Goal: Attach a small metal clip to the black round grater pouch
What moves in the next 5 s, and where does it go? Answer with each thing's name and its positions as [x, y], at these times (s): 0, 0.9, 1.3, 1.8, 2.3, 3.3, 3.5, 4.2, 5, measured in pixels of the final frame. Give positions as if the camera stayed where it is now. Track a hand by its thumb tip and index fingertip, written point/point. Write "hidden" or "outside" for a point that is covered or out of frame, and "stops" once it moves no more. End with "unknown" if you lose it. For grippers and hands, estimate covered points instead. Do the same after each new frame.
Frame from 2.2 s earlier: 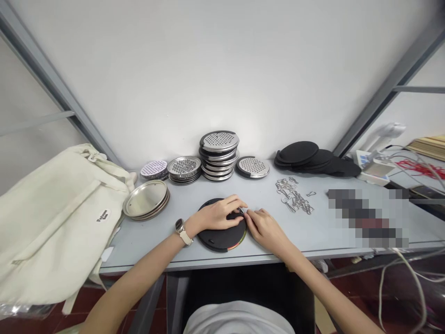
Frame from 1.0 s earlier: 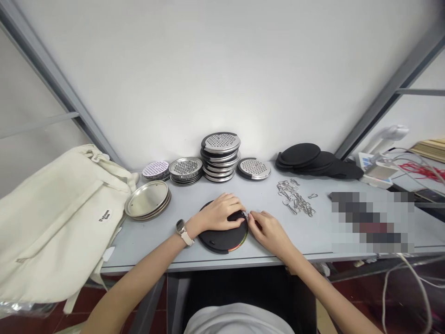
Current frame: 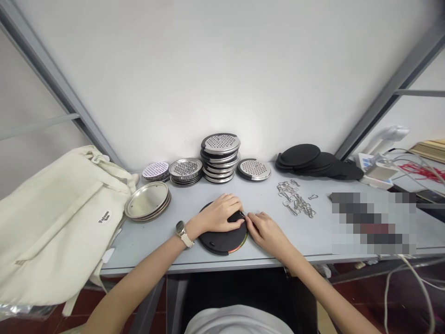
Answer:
left hand: [242, 219]/[242, 214] [241, 220]/[242, 216] [242, 221]/[244, 214] [242, 221]/[243, 214] [242, 221]/[242, 215] [241, 222]/[247, 216] [241, 221]/[248, 215] [245, 222]/[252, 216] [244, 222]/[251, 218]

